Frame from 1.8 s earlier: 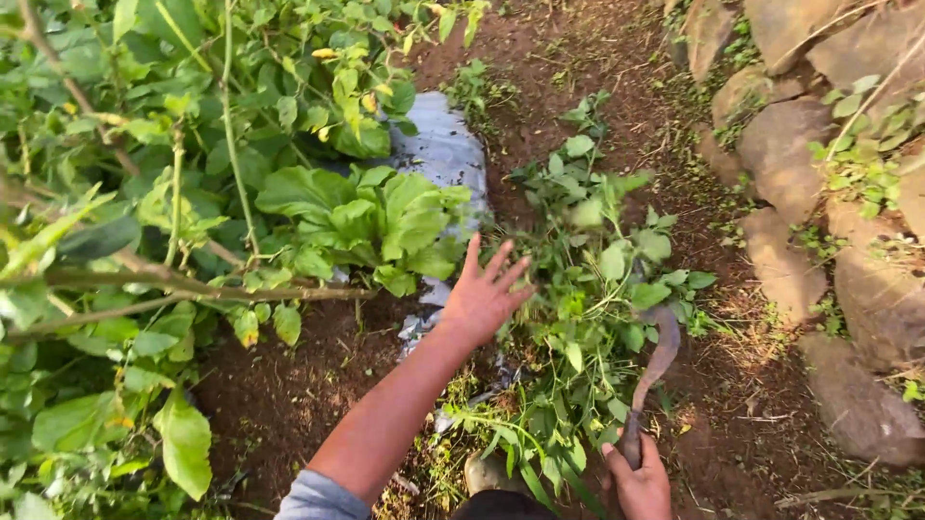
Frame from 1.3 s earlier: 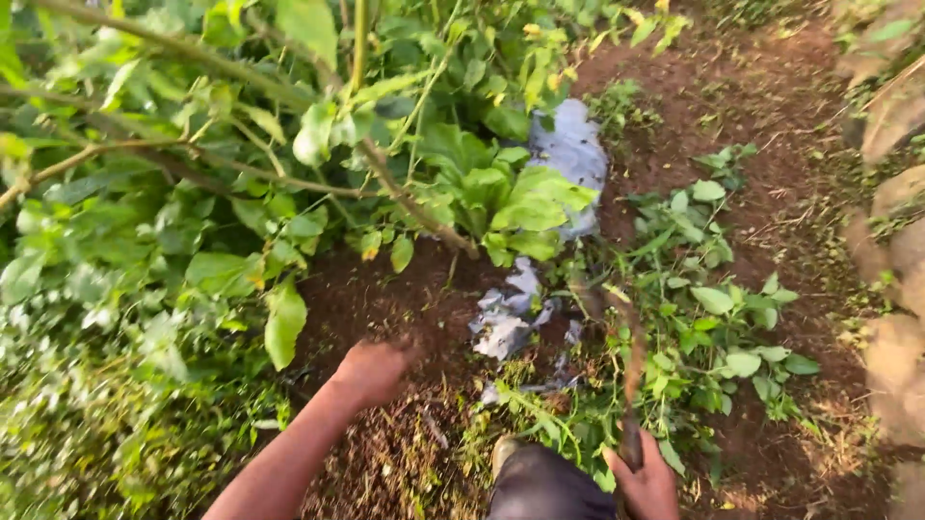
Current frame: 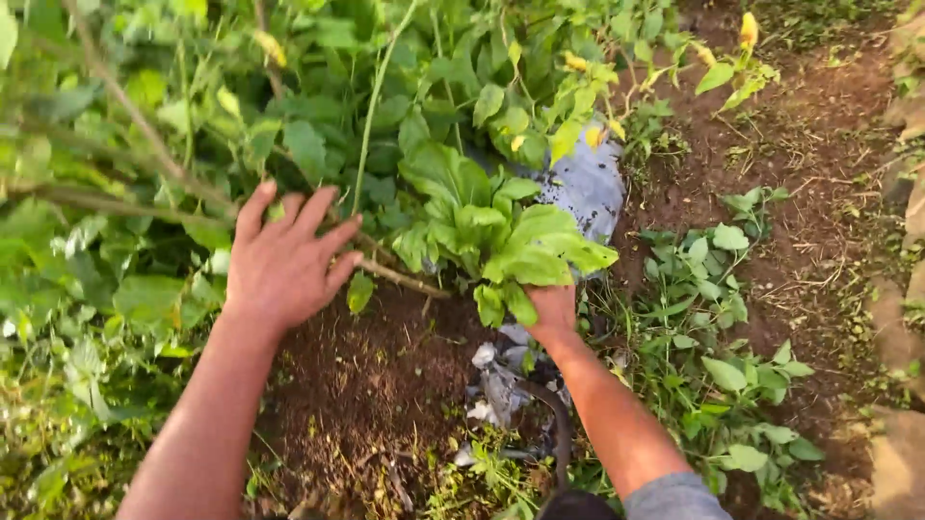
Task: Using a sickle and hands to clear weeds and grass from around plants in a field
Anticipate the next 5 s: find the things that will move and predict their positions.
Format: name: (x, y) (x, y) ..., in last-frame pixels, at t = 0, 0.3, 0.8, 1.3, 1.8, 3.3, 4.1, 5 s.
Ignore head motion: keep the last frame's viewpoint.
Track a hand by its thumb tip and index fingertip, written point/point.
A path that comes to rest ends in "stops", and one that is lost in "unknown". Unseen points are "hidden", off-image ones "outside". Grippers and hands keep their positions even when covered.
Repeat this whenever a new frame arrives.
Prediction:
branching chili plant: (246, 220) (244, 233) (228, 201) (242, 192) (247, 190) (288, 189) (283, 190) (275, 194)
bunch of pale green mustard leaves: hidden hidden hidden hidden hidden (471, 295) (490, 275) (534, 374)
left hand: (358, 254)/(353, 222) (352, 274)/(330, 264) (351, 252)/(324, 251) (353, 249)/(324, 247) (357, 248)/(325, 246) (359, 248)/(331, 239) stops
right hand: (518, 314)/(524, 302) (484, 330)/(490, 335) (458, 348)/(468, 335) (465, 287)/(464, 252) (454, 291)/(463, 287) (488, 308)/(483, 287) (490, 307)/(500, 302) (499, 332)/(512, 348)

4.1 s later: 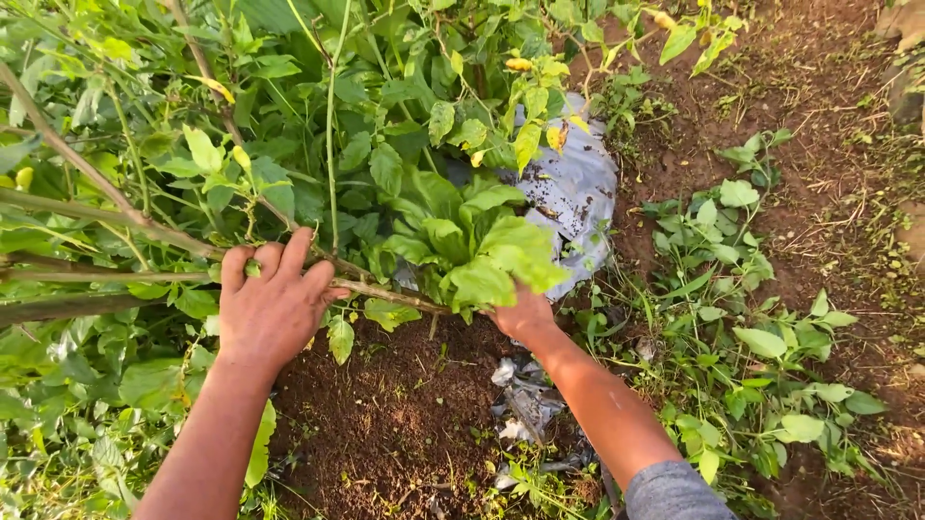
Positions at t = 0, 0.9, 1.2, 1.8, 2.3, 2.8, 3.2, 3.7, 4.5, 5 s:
curved sickle: (608, 480) (608, 480) (608, 480) (608, 480) (608, 480) (608, 480) (608, 480) (608, 480) (600, 441) (604, 408)
branching chili plant: (231, 257) (236, 258) (233, 255) (230, 253) (235, 255) (238, 255) (236, 253) (241, 246) (244, 238) (249, 222)
bunch of pale green mustard leaves: (484, 286) (554, 376) (621, 347) (650, 340) stops
left hand: (340, 294)/(306, 286) (341, 294)/(306, 288) (340, 290)/(304, 292) (339, 287)/(304, 287) (332, 292)/(304, 285) (332, 294)/(305, 290) (332, 294)/(306, 286) (322, 288)/(309, 283) (327, 277)/(326, 273) (344, 269)/(323, 260)
right hand: (495, 315)/(505, 307) (510, 339)/(526, 351) (621, 361)/(648, 354) (464, 362)/(469, 338) (473, 306)/(471, 298) (483, 323)/(490, 321) (463, 318)/(466, 308) (507, 370)/(508, 363) (602, 490)/(641, 471) (603, 451)/(600, 458)

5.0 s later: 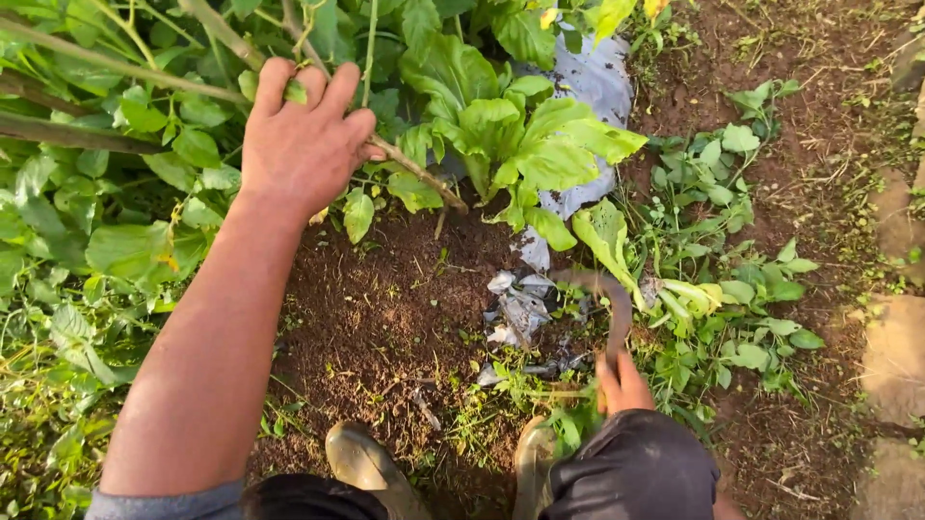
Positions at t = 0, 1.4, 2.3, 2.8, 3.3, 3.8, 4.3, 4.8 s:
curved sickle: (619, 321) (512, 342) (353, 377) (406, 424) outside outside outside outside
branching chili plant: (267, 72) (278, 158) (232, 298) stops
left hand: (377, 148)/(349, 136) (371, 305)/(381, 306) outside outside outside/(71, 489) outside outside outside
right hand: (598, 362)/(592, 369) (546, 346)/(545, 338) (463, 338)/(454, 312) (489, 346)/(482, 315) (281, 344)/(232, 342) (284, 293)/(229, 273) (233, 326)/(194, 307) (312, 367)/(308, 344)

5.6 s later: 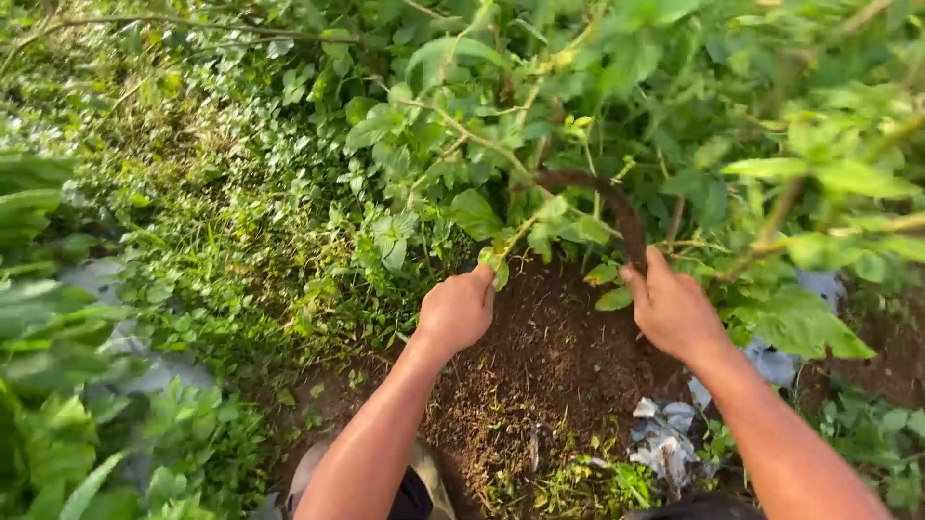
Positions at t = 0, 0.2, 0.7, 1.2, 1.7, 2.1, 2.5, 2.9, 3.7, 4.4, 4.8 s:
curved sickle: (630, 227) (826, 233) (686, 284) (668, 358) (734, 408) (787, 441) (644, 400) (569, 372) (433, 313) (511, 330) (492, 340)
thin chili twig: (515, 238) (517, 243) (530, 291) (627, 376) (685, 437) (727, 500) hidden hidden hidden hidden hidden
left hand: (485, 283)/(485, 297) (492, 292)/(491, 303) (492, 323)/(483, 326) (596, 375)/(594, 373) (651, 444)/(644, 396) (577, 477)/(559, 448) (559, 463)/(546, 426) (510, 446)/(476, 443) (414, 349)/(430, 314) (416, 342)/(420, 304) (417, 354)/(425, 322)
right hand: (622, 278)/(642, 264) (685, 254)/(664, 273) (639, 325)/(636, 326) (650, 402)/(656, 372) (729, 469)/(732, 462) (778, 514)/(797, 509) (655, 452)/(654, 424) (577, 409)/(592, 376) (472, 351)/(463, 318) (501, 368)/(509, 370) (492, 372)/(497, 373)

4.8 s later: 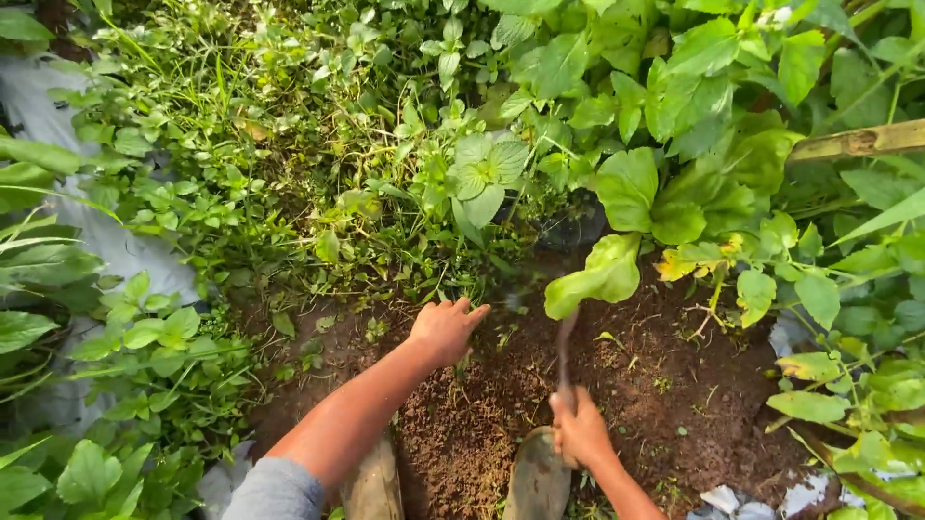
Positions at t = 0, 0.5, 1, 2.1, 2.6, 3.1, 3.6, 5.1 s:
curved sickle: (564, 354) (587, 340) (528, 349) (497, 352) (490, 337) (498, 328) (489, 351) (579, 359)
tuft of thin grass: (462, 289) (462, 289) (429, 286) (428, 286) (429, 289) (416, 300) (406, 306) (419, 335)
left hand: (468, 349)/(488, 306) (449, 377)/(481, 340) (405, 317)/(407, 323) (401, 317)/(402, 322) (404, 321)/(408, 326) (384, 338)/(379, 343) (369, 338)/(370, 347) (384, 374)/(393, 343)
right hand: (553, 398)/(556, 396) (582, 376)/(590, 376) (509, 404)/(524, 391) (474, 409)/(487, 399) (468, 384)/(476, 380) (483, 363)/(494, 357) (472, 399)/(483, 401) (531, 399)/(527, 396)

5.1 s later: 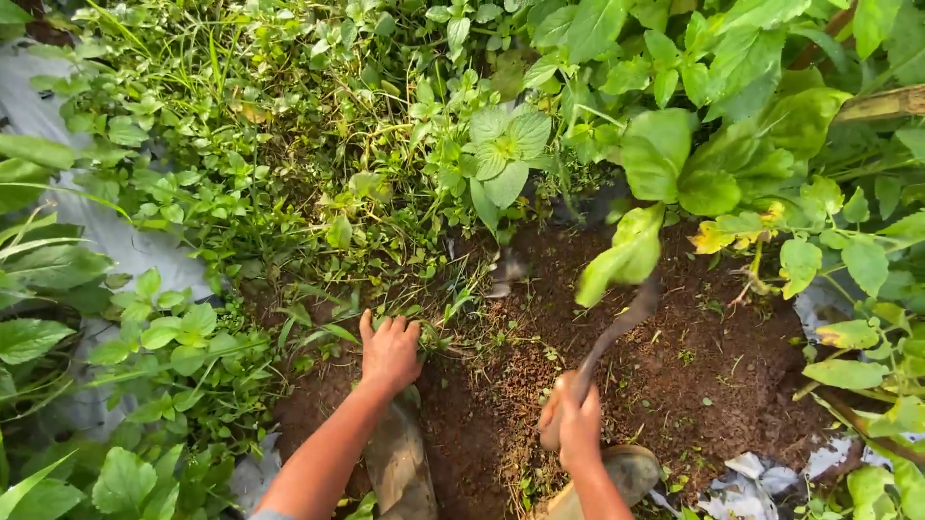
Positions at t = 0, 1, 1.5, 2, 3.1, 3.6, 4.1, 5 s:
curved sickle: (610, 335) (578, 321) (529, 323) (526, 352) (511, 363) (458, 431) (470, 414) (581, 359)
tuft of thin grass: (441, 318) (449, 317) (453, 313) (452, 317) (465, 340) (462, 362) (451, 360) (434, 349)
left hand: (411, 359)/(418, 328) (409, 353)/(430, 335) (406, 358)/(433, 327) (413, 358)/(434, 339) (418, 366)/(451, 327) (418, 379)/(456, 332) (403, 386)/(424, 361) (387, 378)/(410, 341)
right hand: (562, 378)/(558, 375) (535, 361)/(543, 367) (512, 384)/(521, 375) (509, 419)/(516, 414) (498, 427)/(507, 417) (470, 496)/(471, 482) (466, 472)/(473, 453) (547, 419)/(541, 419)

